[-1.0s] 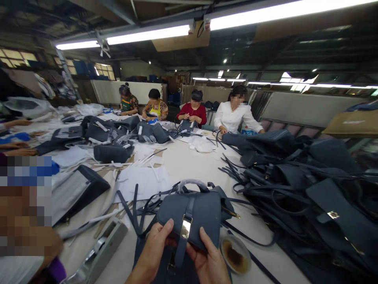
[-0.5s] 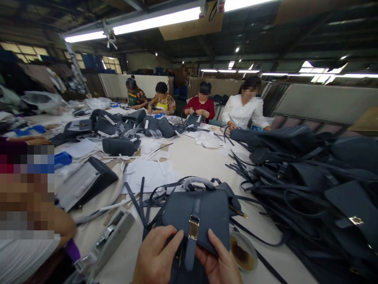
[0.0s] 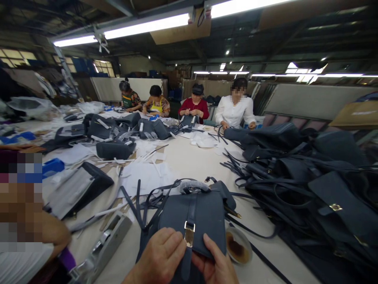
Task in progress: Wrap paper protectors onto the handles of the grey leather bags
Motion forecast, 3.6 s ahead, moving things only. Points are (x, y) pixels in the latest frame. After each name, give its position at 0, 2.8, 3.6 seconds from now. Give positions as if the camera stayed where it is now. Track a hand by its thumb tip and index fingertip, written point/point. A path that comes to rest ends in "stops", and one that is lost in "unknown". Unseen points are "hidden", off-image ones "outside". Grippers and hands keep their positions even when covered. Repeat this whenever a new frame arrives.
grey leather backpack with gold buckle: (187, 234) (191, 246) (191, 249)
left hand: (183, 250)/(189, 245) (189, 257)/(193, 268) (193, 258)/(195, 269)
right hand: (203, 232)/(199, 229) (212, 249)/(208, 248) (213, 251)/(209, 252)

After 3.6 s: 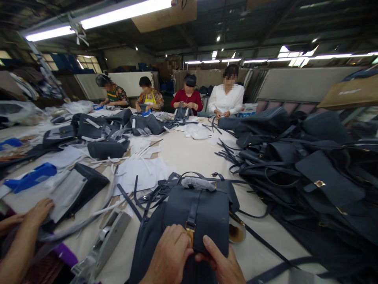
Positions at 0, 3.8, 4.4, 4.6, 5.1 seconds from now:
grey leather backpack with gold buckle: (186, 236) (179, 208) stops
grey leather backpack with flap and zipper: (229, 196) (221, 194) (217, 186) (218, 185) (212, 189)
left hand: (186, 244)/(188, 254) (212, 170)/(212, 172) (203, 165)/(205, 167) (198, 162)/(200, 158) (219, 204)/(215, 201)
right hand: (205, 235)/(203, 237) (226, 197)/(219, 197) (220, 202)/(217, 199) (218, 190)/(220, 194) (215, 183)/(214, 186)

